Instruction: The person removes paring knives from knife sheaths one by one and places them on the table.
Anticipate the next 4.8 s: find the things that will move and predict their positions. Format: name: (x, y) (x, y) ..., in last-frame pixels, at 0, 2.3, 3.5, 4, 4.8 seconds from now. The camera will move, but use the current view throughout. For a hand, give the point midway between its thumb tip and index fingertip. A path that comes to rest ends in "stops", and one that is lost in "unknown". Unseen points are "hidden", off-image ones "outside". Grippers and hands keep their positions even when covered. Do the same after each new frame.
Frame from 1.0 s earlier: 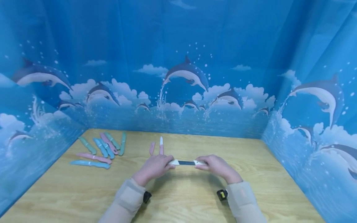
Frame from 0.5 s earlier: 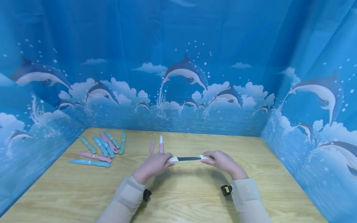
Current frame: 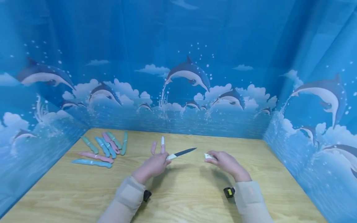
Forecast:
white-handled knife with dark blade: (174, 155) (169, 143) (171, 144) (171, 150) (171, 150)
white knife sheath: (209, 156) (180, 142) hidden (180, 146) (180, 147)
left hand: (170, 160) (170, 151) (171, 151) (155, 138) (131, 139)
right hand: (205, 159) (178, 151) unknown

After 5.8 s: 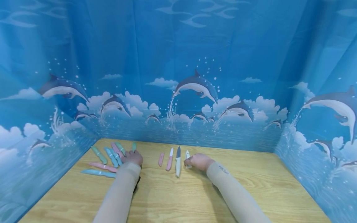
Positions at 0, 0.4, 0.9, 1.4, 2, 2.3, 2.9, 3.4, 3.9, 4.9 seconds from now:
green-handled knife with white blade: hidden hidden hidden (136, 148) (140, 147) (151, 146) (176, 160) (188, 167) (191, 169) (194, 170)
green knife sheath: (134, 147) (135, 146) (136, 147) (141, 143) (147, 142) (160, 141) (187, 158) (197, 168) (197, 170) (201, 170)
left hand: (136, 155) (135, 154) (136, 154) (134, 153) (140, 151) (150, 151) (173, 162) (187, 169) (192, 171) (194, 171)
right hand: (186, 166) (186, 165) (185, 165) (185, 166) (192, 160) (197, 158) (197, 164) (197, 167) (195, 170) (198, 170)

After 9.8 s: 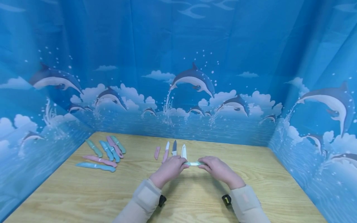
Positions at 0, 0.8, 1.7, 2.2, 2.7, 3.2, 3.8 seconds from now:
green-handled knife with white blade: (189, 164) (189, 163) (188, 163) (188, 164) (187, 163) (184, 162) (188, 152)
green knife sheath: (200, 164) (201, 163) (201, 164) (202, 163) (204, 163) (206, 163) (206, 159)
left hand: (188, 166) (187, 166) (187, 167) (186, 167) (186, 166) (183, 165) (187, 159)

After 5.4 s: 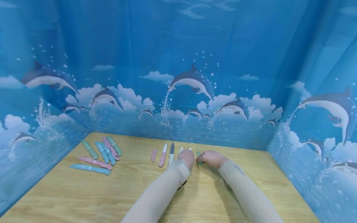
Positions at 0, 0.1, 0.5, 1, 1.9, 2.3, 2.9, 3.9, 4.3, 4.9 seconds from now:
green-handled knife with white blade: (190, 150) (190, 161) stops
green-handled knife with white blade: (117, 148) (117, 148) (117, 148) (117, 148) (115, 145) (120, 142) (128, 137) (176, 160) (185, 166) (190, 168)
green knife sheath: (111, 141) (111, 141) (111, 141) (111, 141) (111, 141) (125, 140) (134, 133) (187, 159) (193, 166) (197, 168)
left hand: (190, 159) (189, 156) (163, 139) (131, 141) (124, 149) (123, 148) (125, 145) (175, 162) (186, 168) (190, 171)
right hand: (198, 164) (198, 164) (198, 164) (198, 163) (198, 163) (198, 163) (199, 160) (188, 159) (190, 167) (194, 169)

